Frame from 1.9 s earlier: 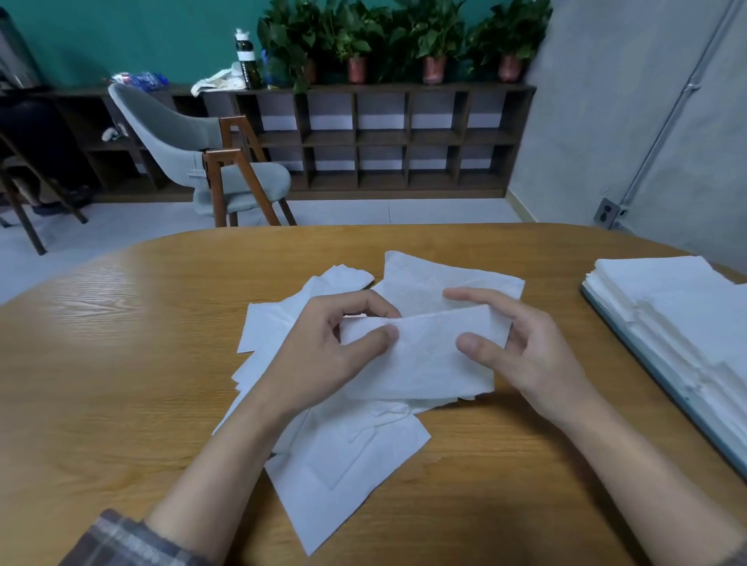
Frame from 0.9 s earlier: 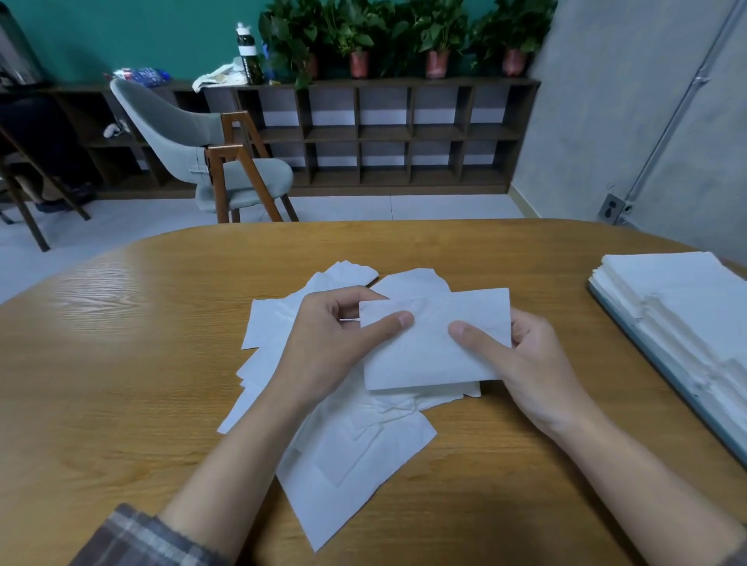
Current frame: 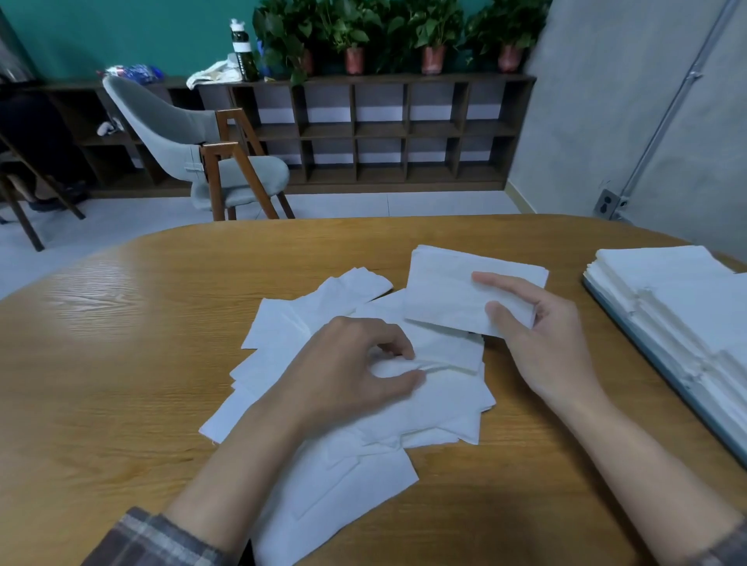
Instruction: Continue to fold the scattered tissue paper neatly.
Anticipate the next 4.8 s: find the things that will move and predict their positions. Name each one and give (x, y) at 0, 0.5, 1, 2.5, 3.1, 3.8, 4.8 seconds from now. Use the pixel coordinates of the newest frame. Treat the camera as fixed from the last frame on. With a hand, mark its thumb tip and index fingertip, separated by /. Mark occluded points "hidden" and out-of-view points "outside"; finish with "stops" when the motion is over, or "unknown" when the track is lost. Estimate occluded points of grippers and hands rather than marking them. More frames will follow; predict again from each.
stack of folded white tissues: (472, 292) (455, 294) (451, 298) (479, 275) (498, 294) (449, 296) (462, 308)
white tissue sheet: (426, 341) (409, 342) (409, 340) (417, 308) (434, 305) (430, 343) hidden
left hand: (423, 372)/(411, 361) (410, 361)/(411, 359) (403, 357)/(407, 362) (388, 306)/(393, 304) (404, 339)/(408, 323) (406, 305)/(404, 302) (418, 343)/(406, 317)
right hand: (494, 305)/(476, 278) (487, 311)/(457, 279) (484, 314)/(452, 284) (481, 297)/(470, 284) (478, 308)/(469, 298) (451, 321)/(442, 326) (480, 305)/(465, 295)

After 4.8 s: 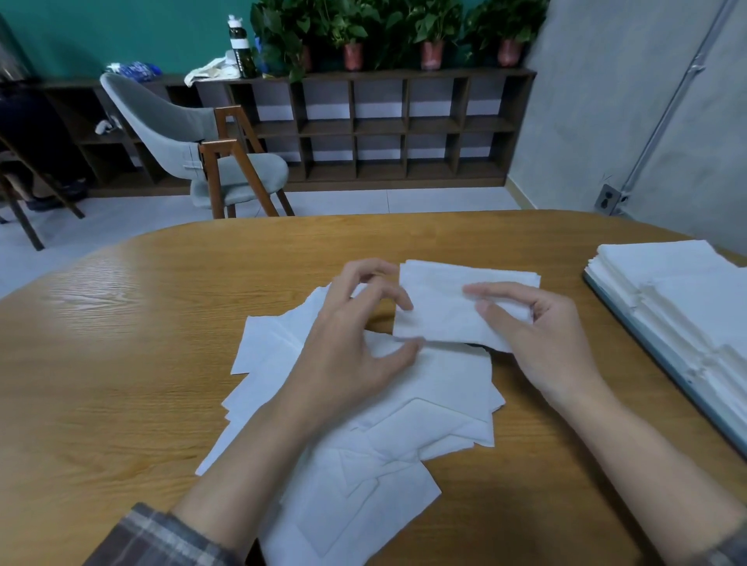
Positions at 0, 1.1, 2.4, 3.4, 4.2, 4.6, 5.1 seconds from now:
stack of folded white tissues: (463, 303) (446, 317) (474, 299) (445, 291) (433, 329) (431, 321) (447, 310)
white tissue sheet: (430, 373) (425, 330) hidden hidden hidden hidden hidden
white tissue sheet: hidden (394, 396) (394, 396) (426, 338) (428, 335) hidden hidden
white tissue sheet: hidden (443, 418) (443, 418) (443, 418) (443, 418) (443, 418) (425, 372)
left hand: (419, 339)/(408, 313) (403, 301)/(394, 274) (442, 405)/(432, 351) (399, 316)/(398, 329) (409, 311)/(389, 270) (408, 317)/(383, 262) (418, 368)/(417, 369)
right hand: (482, 301)/(466, 290) (455, 320)/(446, 311) (496, 298)/(477, 283) (447, 327)/(438, 311) (449, 317)/(443, 290) (451, 325)/(439, 302) (465, 311)/(446, 295)

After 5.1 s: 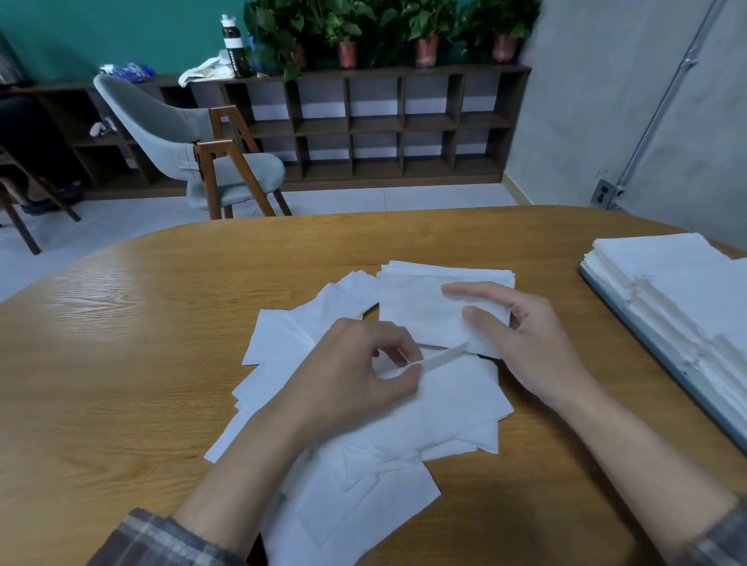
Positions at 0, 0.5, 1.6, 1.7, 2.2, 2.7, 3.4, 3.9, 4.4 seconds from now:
stack of folded white tissues: (445, 307) (443, 292) (418, 329) (419, 330) (421, 326) (456, 307) (443, 289) (440, 298) (427, 331)
white tissue sheet: (423, 368) (412, 332) (414, 329) (416, 330) hidden hidden hidden hidden hidden
white tissue sheet: hidden (429, 418) (429, 418) (429, 418) (429, 418) (429, 418) (429, 366) (427, 351) (422, 344)
left hand: (416, 365)/(415, 366) (396, 300)/(407, 300) (410, 314)/(398, 294) (412, 314)/(398, 293) (400, 295)/(379, 254) (435, 380)/(418, 367) (417, 331)/(416, 327) (404, 315)/(395, 291) (399, 305)/(389, 289)
right hand: (462, 307)/(443, 292) (448, 331)/(437, 305) (444, 315)/(431, 310) (446, 312)/(432, 309) (448, 316)/(455, 257) (474, 303)/(459, 283) (466, 306)/(438, 293) (455, 309)/(442, 306) (445, 317)/(432, 300)

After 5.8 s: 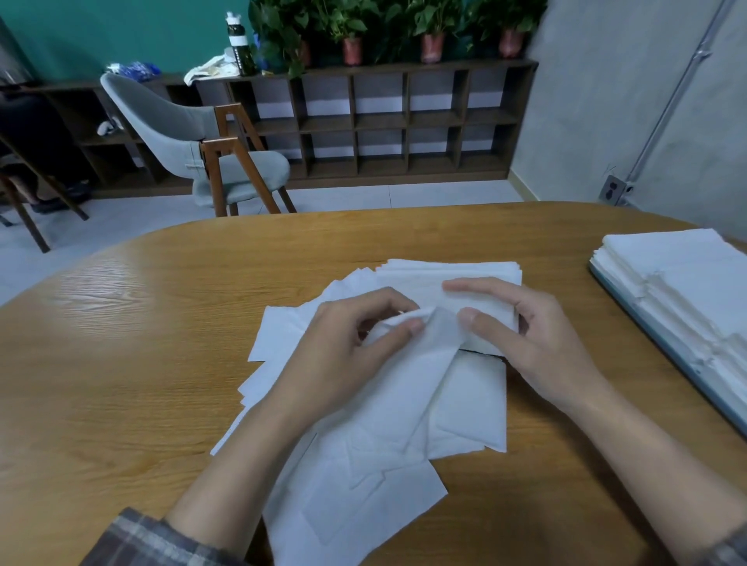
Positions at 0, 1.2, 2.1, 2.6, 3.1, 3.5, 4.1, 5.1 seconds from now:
stack of folded white tissues: (453, 298) (431, 330) (431, 319) (453, 315) (456, 307) (468, 288) (434, 319) (444, 305)
white tissue sheet: (411, 371) (428, 335) (430, 319) hidden hidden hidden hidden hidden
white tissue sheet: hidden (401, 415) (401, 415) (409, 411) (412, 375) (432, 310) (433, 319) (444, 306)
left hand: (416, 323)/(417, 328) (402, 304)/(403, 292) (406, 293)/(392, 255) (379, 370)/(449, 370) (421, 342)/(425, 341) (388, 295)/(398, 295) (405, 306)/(406, 299) (426, 309)/(407, 263)
right hand: (457, 310)/(447, 289) (444, 307)/(452, 332) (464, 300)/(481, 231) (469, 312)/(451, 296) (467, 285)/(449, 288) (489, 283)/(448, 288) (458, 312)/(450, 269) (482, 275)/(499, 216)

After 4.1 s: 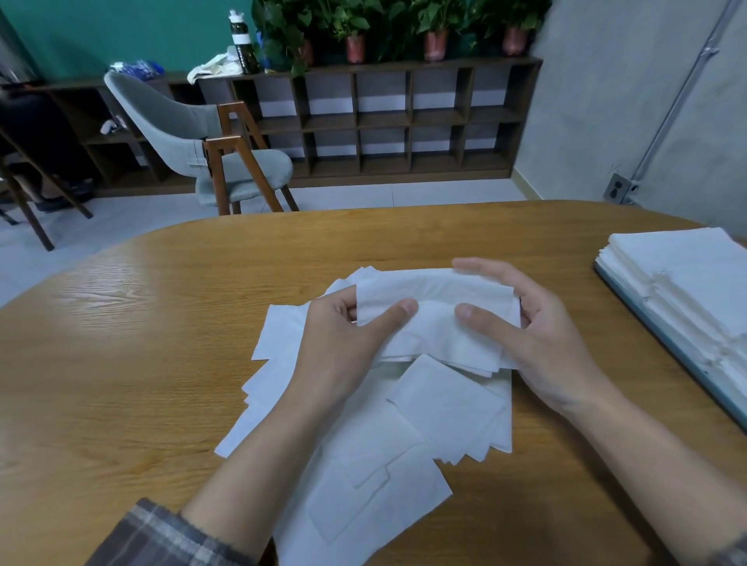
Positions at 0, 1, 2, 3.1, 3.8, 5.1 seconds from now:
stack of folded white tissues: (439, 317) (449, 304) (467, 298) (456, 312) (457, 316) (447, 316)
white tissue sheet: (438, 317) (449, 304) hidden hidden hidden hidden
white tissue sheet: (444, 405) (444, 405) (444, 405) (404, 324) (428, 317) (447, 315)
left hand: (409, 305)/(410, 297) (431, 308)/(411, 261) (465, 434)/(467, 381) (396, 290)/(398, 312) (414, 303)/(402, 292) (414, 291)/(386, 256)
right hand: (463, 311)/(455, 268) (488, 273)/(505, 214) (483, 300)/(474, 267) (463, 295)/(446, 305) (478, 297)/(451, 302) (476, 299)/(485, 220)

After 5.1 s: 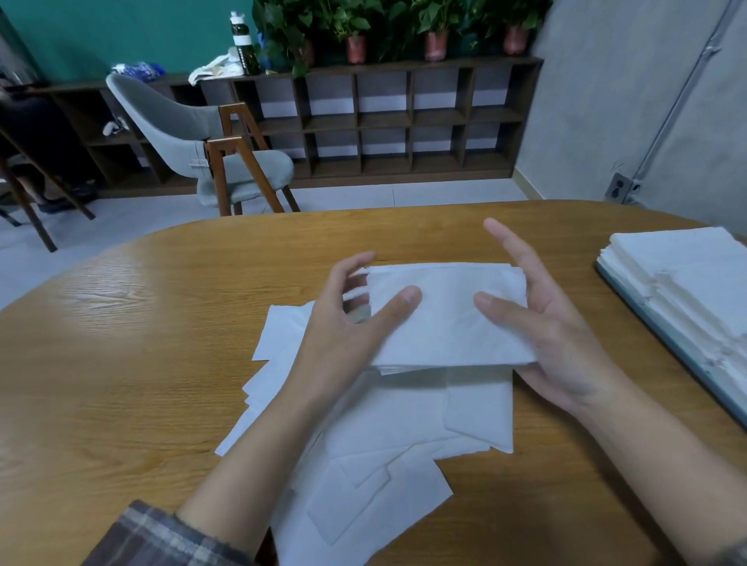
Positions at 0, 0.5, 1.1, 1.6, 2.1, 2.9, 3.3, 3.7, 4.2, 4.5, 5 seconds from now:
stack of folded white tissues: (447, 316) (455, 304) (465, 299) (475, 292) (462, 293) (444, 313) (436, 318) (435, 321) (439, 308) (457, 303) (456, 306)
white tissue sheet: (479, 406) (479, 406) (476, 391) (450, 372) (413, 362) (437, 330) (436, 318) (435, 321) hidden hidden hidden
left hand: (414, 292)/(386, 257) (424, 319)/(402, 263) (470, 397)/(469, 398) (419, 325)/(423, 332) (394, 310)/(387, 320) (419, 307)/(397, 274) (411, 303)/(396, 268) (412, 306)/(391, 272) (412, 310)/(381, 249) (423, 341)/(415, 289) (439, 403)/(433, 390)
right hand: (476, 299)/(485, 221) (472, 308)/(461, 284) (484, 304)/(473, 277) (495, 296)/(479, 269) (483, 299)/(464, 280) (458, 314)/(447, 290) (454, 318)/(453, 263) (454, 315)/(453, 262) (463, 314)/(470, 245) (475, 312)/(458, 291) (473, 307)/(457, 288)

